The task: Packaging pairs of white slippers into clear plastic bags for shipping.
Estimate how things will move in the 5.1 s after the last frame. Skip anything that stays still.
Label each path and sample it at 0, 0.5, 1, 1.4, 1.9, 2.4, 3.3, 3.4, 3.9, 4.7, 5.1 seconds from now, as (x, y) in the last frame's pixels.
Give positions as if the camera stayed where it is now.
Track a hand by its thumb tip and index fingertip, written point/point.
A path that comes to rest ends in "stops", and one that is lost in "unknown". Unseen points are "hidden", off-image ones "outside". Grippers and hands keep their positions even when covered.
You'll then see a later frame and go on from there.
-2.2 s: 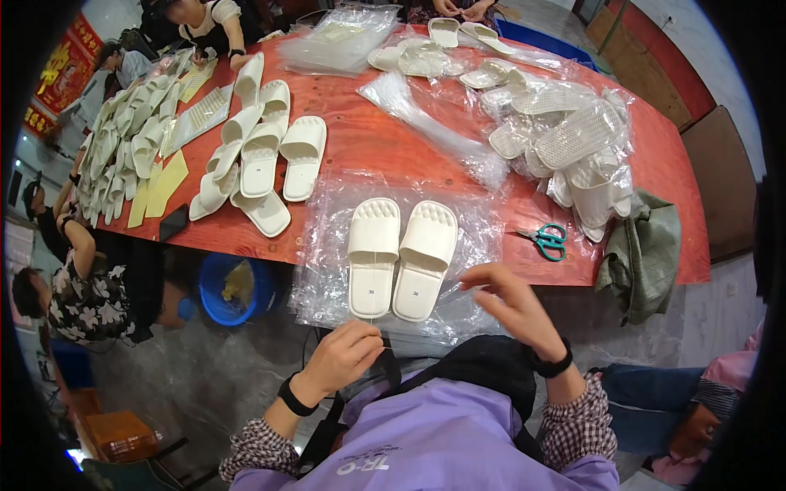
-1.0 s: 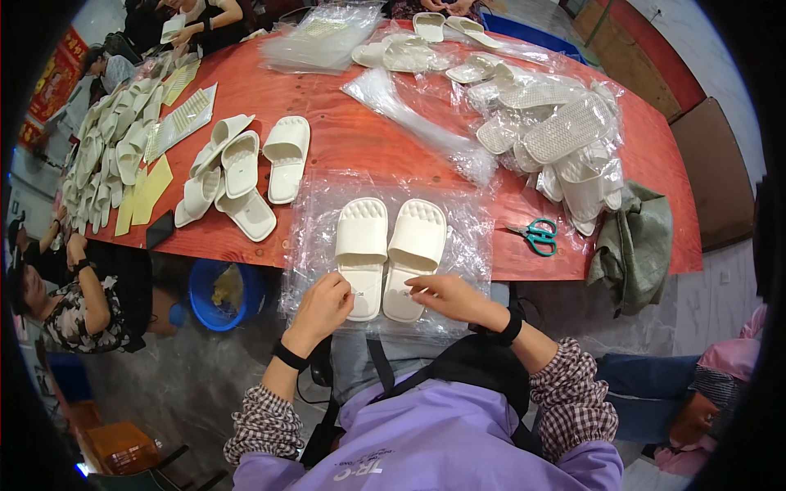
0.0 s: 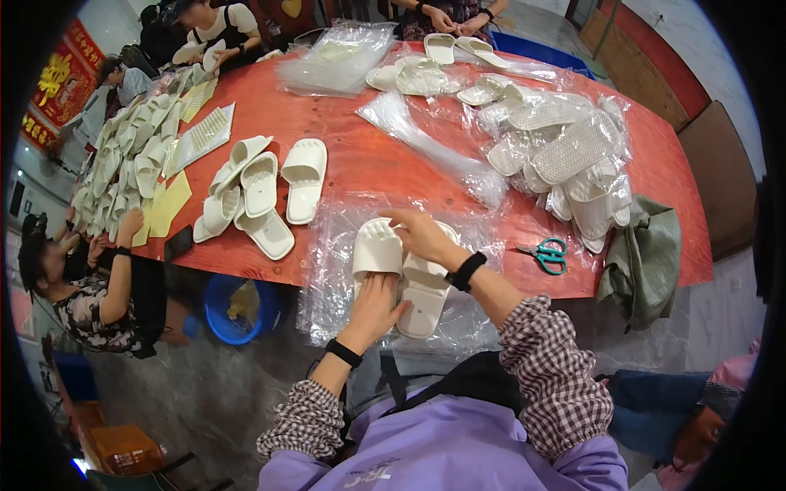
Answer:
left hand: (407, 302)/(395, 274) (406, 303)/(398, 276) (404, 235)/(407, 220) (397, 225)/(399, 223) (402, 229)/(405, 226) (405, 232)/(408, 229) (411, 234)/(412, 231) (407, 234)/(407, 229) (406, 307)/(405, 283) (401, 289)/(392, 268) (417, 299)/(405, 278)
right hand: (399, 228)/(384, 213) (365, 228)/(371, 225) (410, 230)/(409, 229) (420, 222)/(422, 211) (424, 224)/(422, 223) (422, 226)/(419, 225) (416, 231)/(418, 233) (413, 231)/(415, 232) (411, 226)/(415, 214) (631, 304)/(692, 310) (458, 293)/(465, 246)

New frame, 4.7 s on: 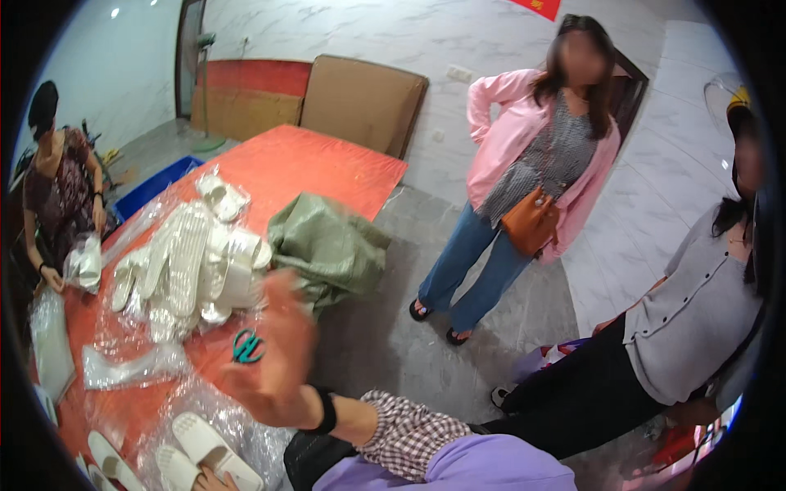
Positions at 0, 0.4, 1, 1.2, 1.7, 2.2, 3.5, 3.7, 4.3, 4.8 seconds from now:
pair of white slippers: (178, 260) (178, 260) (178, 260) (178, 260) (178, 260) (178, 260) (169, 419) (196, 462) (209, 447) (196, 453)
clear plastic bag: (178, 260) (178, 260) (178, 260) (178, 260) (178, 260) (178, 260) (159, 418) (193, 462) (212, 452) (210, 455)
left hand: (225, 474)/(205, 468) (238, 468)/(217, 465) outside/(118, 488) (136, 490)/(127, 480) (232, 470)/(206, 453) (225, 472)/(194, 456) (236, 474)/(210, 460) (247, 485)/(227, 473) (249, 474)/(229, 461) outside
right hand: (212, 380)/(225, 336) (232, 444)/(195, 418) (257, 451)/(214, 419) (258, 454)/(215, 421) (256, 453)/(212, 419) (190, 316)/(173, 300) (116, 365)/(98, 355) (136, 402)/(118, 391) (221, 387)/(202, 375) (218, 391)/(201, 371)

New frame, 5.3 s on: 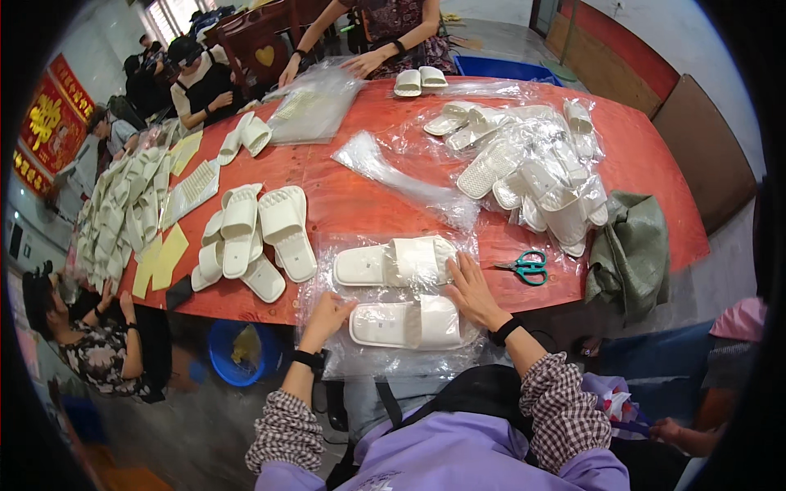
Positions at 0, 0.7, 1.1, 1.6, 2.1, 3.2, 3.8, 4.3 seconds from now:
pair of white slippers: (400, 293) (400, 293) (400, 293) (408, 293) (276, 305) (392, 288) stops
clear plastic bag: (393, 296) (379, 286) (397, 298) stops
teal-handled scissors: (524, 268) (524, 268) (524, 268) (524, 268) (524, 268) (524, 268) (525, 265) (535, 286)
left hand: (341, 305)/(331, 298) (340, 295)/(345, 287) (380, 315)/(389, 300) (416, 300)/(428, 291) (269, 314)/(274, 295) (387, 325)/(384, 304) (385, 315)/(386, 306) (372, 320)/(376, 317)
right hand: (445, 288)/(450, 257) (443, 288)/(432, 271) (452, 296)/(455, 267) (459, 287)/(458, 258) (440, 306)/(449, 262) (435, 308)/(446, 268) (543, 270)/(538, 257) (540, 304)/(545, 291)

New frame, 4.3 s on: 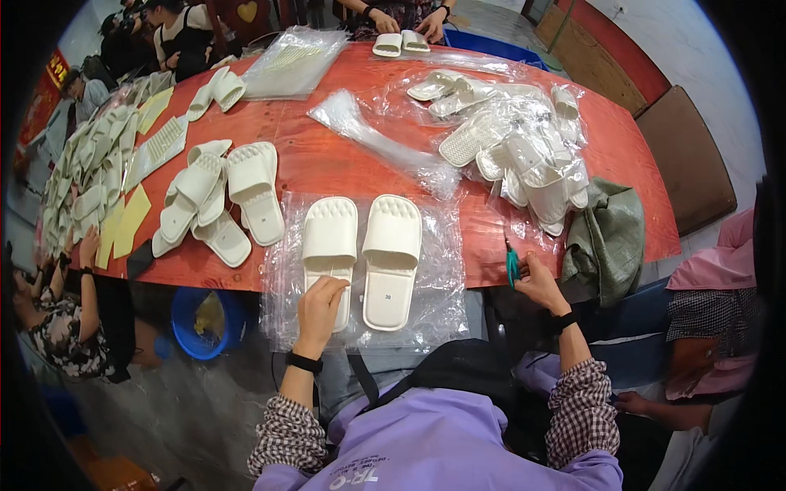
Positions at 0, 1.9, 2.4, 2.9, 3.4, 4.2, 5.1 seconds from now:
teal-handled scissors: (511, 261) (492, 241) stops
left hand: (341, 289)/(345, 286) (195, 313)/(195, 303) (353, 315)/(355, 284) (373, 284)/(354, 259) (377, 291)/(371, 273) (378, 357)/(371, 352) (345, 317)/(340, 319)
right hand: (514, 280)/(520, 267) (463, 215)/(460, 201) (449, 186)/(451, 186) (471, 193)/(473, 195) (675, 292)/(677, 291) (525, 280)/(524, 283) (398, 280)/(392, 268)

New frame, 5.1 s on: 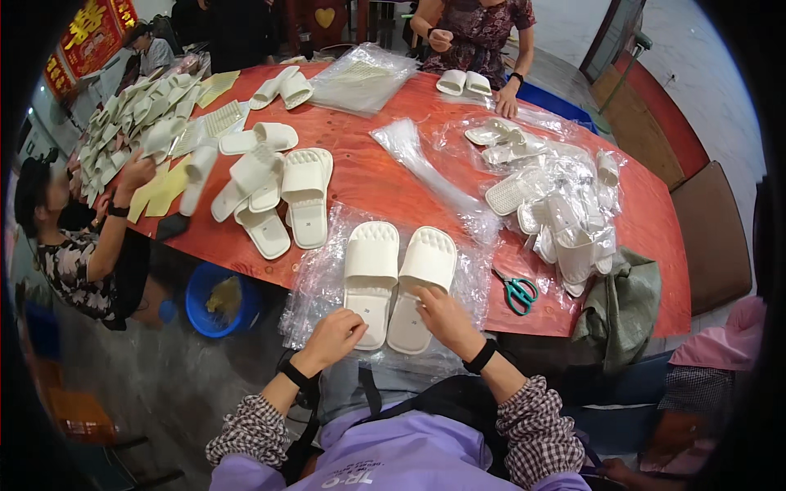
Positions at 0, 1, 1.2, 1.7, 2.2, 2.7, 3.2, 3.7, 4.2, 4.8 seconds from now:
left hand: (366, 330)/(360, 331) (389, 302)/(384, 281) (399, 296)/(387, 280) (410, 295)/(397, 281) (391, 277)/(398, 256) (406, 244)/(409, 242) (406, 241)/(411, 240) (415, 245)/(417, 243) (399, 241)/(403, 243) (396, 241)/(398, 245)
right hand: (424, 307)/(421, 295) (457, 244)/(455, 236) (444, 237)/(442, 233) (393, 229)/(390, 221) (420, 235)/(419, 234) (416, 241)/(417, 235) (431, 241)/(430, 234) (433, 247)/(431, 237) (416, 241)/(420, 240) (407, 242)/(413, 241)

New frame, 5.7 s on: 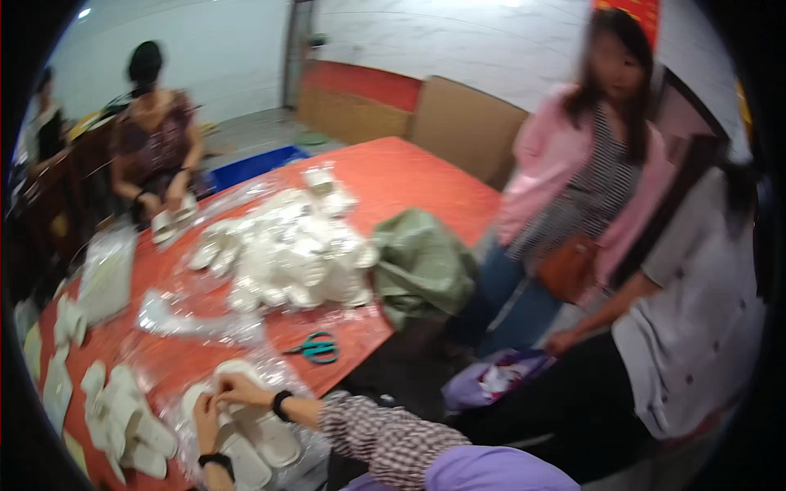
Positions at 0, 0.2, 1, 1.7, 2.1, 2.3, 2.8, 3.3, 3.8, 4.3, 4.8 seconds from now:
pair of white slippers: (243, 425) (246, 423) (244, 419) (244, 420) (244, 420) (244, 420) (234, 399) (233, 372) (188, 438) (123, 420) (133, 435)
left hand: (216, 398)/(218, 401) (236, 390)/(235, 385) (276, 435)/(254, 419) (219, 438)/(212, 420) (80, 409)/(79, 398) (188, 433)/(185, 425) (257, 422)/(237, 412) (251, 415)/(236, 418) (216, 437)/(204, 432) (139, 422)/(131, 415) (203, 431)/(193, 419)
right hand: (217, 397)/(221, 392) (234, 388)/(239, 387) (263, 363)/(257, 356) (285, 382)/(278, 368) (281, 392)/(268, 376) (276, 388)/(263, 374) (272, 390)/(261, 376) (265, 400)/(252, 370) (295, 410)/(275, 365) unknown

